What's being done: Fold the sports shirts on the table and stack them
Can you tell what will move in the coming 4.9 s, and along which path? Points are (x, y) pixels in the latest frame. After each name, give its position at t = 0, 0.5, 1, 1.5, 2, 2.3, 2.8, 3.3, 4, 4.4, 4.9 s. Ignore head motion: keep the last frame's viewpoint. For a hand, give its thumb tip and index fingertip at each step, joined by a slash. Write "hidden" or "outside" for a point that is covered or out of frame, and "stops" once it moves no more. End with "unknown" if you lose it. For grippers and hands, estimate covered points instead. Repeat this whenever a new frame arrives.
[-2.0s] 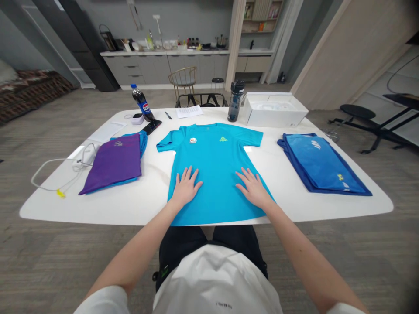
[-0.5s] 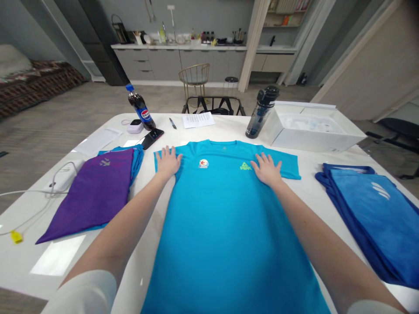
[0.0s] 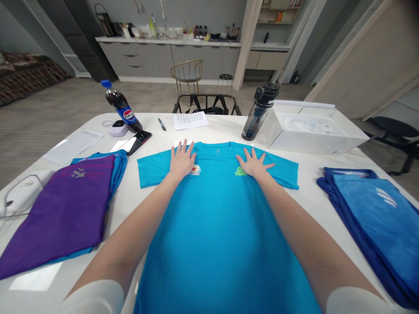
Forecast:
turquoise sports shirt with white print: (219, 218) (219, 218) (219, 218) (219, 218) (219, 218) (220, 208) (219, 207) (207, 206) (208, 208) (207, 211) (207, 211)
left hand: (192, 153)/(187, 144) (205, 149)/(199, 143) (211, 147)/(201, 138) (179, 154)/(173, 147) (222, 157)/(219, 150) (242, 143)/(241, 141) (241, 141)/(241, 142) (211, 130)/(213, 139) (201, 143)/(203, 144) (211, 171)/(208, 159) (212, 175)/(208, 162)
right hand: (238, 154)/(246, 148) (228, 151)/(232, 145) (224, 147)/(230, 140) (268, 159)/(271, 155) (281, 166)/(284, 163) (294, 159)/(295, 160) (295, 155)/(294, 161) (217, 128)/(216, 132) (237, 134)/(236, 137) (224, 161)/(225, 152) (237, 208)/(235, 191)

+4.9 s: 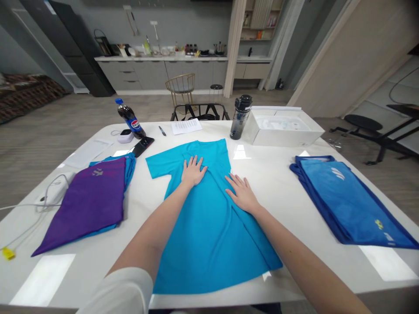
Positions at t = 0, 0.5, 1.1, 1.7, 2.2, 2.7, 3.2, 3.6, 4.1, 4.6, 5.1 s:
turquoise sports shirt with white print: (206, 208) (207, 202) (206, 200) (204, 207) (201, 197) (202, 206) (202, 213) (201, 211) (203, 203) (198, 197) (207, 195)
left hand: (207, 167)/(203, 158) (212, 180)/(215, 173) (219, 201)/(227, 194) (218, 188)/(220, 185) (214, 248)/(222, 243) (221, 286)/(228, 280) (231, 309)/(231, 295) (201, 244)/(204, 240) (153, 161)/(154, 159) (152, 158)/(150, 159) (206, 139)/(206, 142)
right hand: (227, 190)/(226, 178) (230, 197)/(229, 185) (243, 237)/(248, 228) (254, 267)/(258, 274) (240, 276)/(238, 269) (261, 296)/(257, 290) (260, 301)/(257, 297) (236, 260)/(236, 260) (187, 161)/(188, 160) (179, 147)/(179, 148) (214, 136)/(214, 140)

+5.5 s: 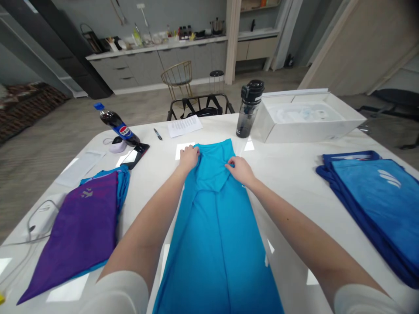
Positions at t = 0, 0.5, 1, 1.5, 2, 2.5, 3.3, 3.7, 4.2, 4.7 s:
turquoise sports shirt with white print: (215, 214) (217, 215) (219, 229) (221, 237) (221, 241) (224, 238) (225, 232) (225, 232) (224, 234) (226, 241)
left hand: (199, 154)/(198, 153) (204, 166)/(206, 160) (204, 193)/(205, 184) (192, 252)/(189, 242) outside/(170, 309) outside (222, 309)/(227, 288) (221, 310)/(226, 296) outside outside
right hand: (226, 166)/(228, 166) (231, 156)/(233, 148) (227, 200)/(226, 188) (212, 219)/(210, 209) (192, 248)/(190, 244) (226, 250)/(221, 244) (223, 274)/(221, 252) (224, 275)/(223, 258) outside outside

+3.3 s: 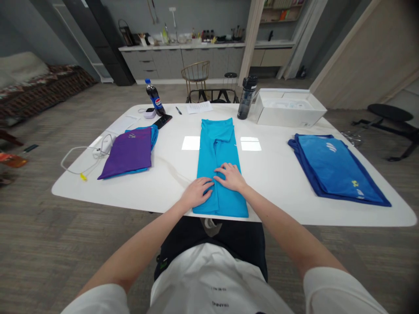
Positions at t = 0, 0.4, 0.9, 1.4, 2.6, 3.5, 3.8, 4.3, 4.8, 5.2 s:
turquoise sports shirt with white print: (219, 162) (219, 162) (218, 161) (219, 163) (220, 146) (219, 137) stops
left hand: (212, 190)/(215, 184) (211, 189)/(215, 187) (193, 203)/(204, 202) (196, 206)/(204, 204) (209, 148)/(208, 148) (217, 127)/(217, 124) (217, 127)/(216, 123) (218, 140)/(216, 135) (220, 149)/(218, 140) (208, 156)/(205, 148)
right hand: (214, 177)/(215, 171) (215, 178)/(215, 174) (249, 201)/(240, 203) (245, 205)/(239, 203) (236, 151)/(238, 155) (221, 125)/(220, 122) (222, 125)/(224, 122) (222, 138)/(224, 133) (224, 148)/(229, 141) (238, 150)/(241, 148)

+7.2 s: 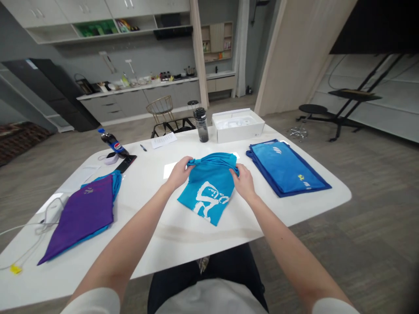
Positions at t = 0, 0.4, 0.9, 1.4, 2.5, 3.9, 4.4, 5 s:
turquoise sports shirt with white print: (209, 185) (293, 164) (279, 167) (282, 166) stops
purple sports shirt: (82, 216) (82, 216) (82, 216) (82, 216) (73, 212) (199, 185) (199, 186) (189, 186)
left hand: (193, 165)/(194, 162) (263, 146)/(255, 143) (249, 157)/(244, 149) (202, 181)/(204, 177) (89, 209)/(93, 208) (209, 171)/(203, 164) (205, 171)/(205, 167) (163, 184)/(162, 177)
right hand: (232, 169)/(231, 168) (352, 146)/(348, 141) (284, 147)/(291, 139) (218, 171)/(218, 171) (106, 203)/(95, 192) (196, 238)/(199, 234) (212, 188)/(212, 190) (207, 174)/(209, 169)

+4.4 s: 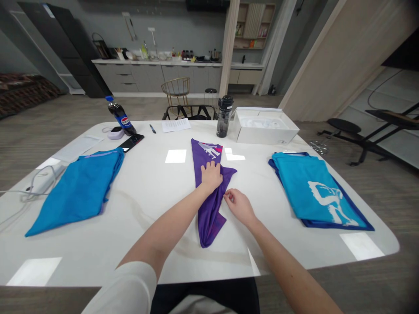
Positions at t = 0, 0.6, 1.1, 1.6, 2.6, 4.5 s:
purple sports shirt: (209, 188) (196, 185) (195, 188) (190, 188) (191, 183) (194, 183)
left hand: (220, 172)/(220, 167) (170, 177)/(170, 168) (206, 173)/(206, 170) (184, 190)/(179, 198) (125, 161)/(123, 156) (170, 161)/(170, 156)
right hand: (226, 195)/(225, 197) (222, 177)/(224, 171) (227, 176)/(226, 170) (225, 177)/(224, 173) (222, 177)/(223, 174) (258, 164)/(261, 162)

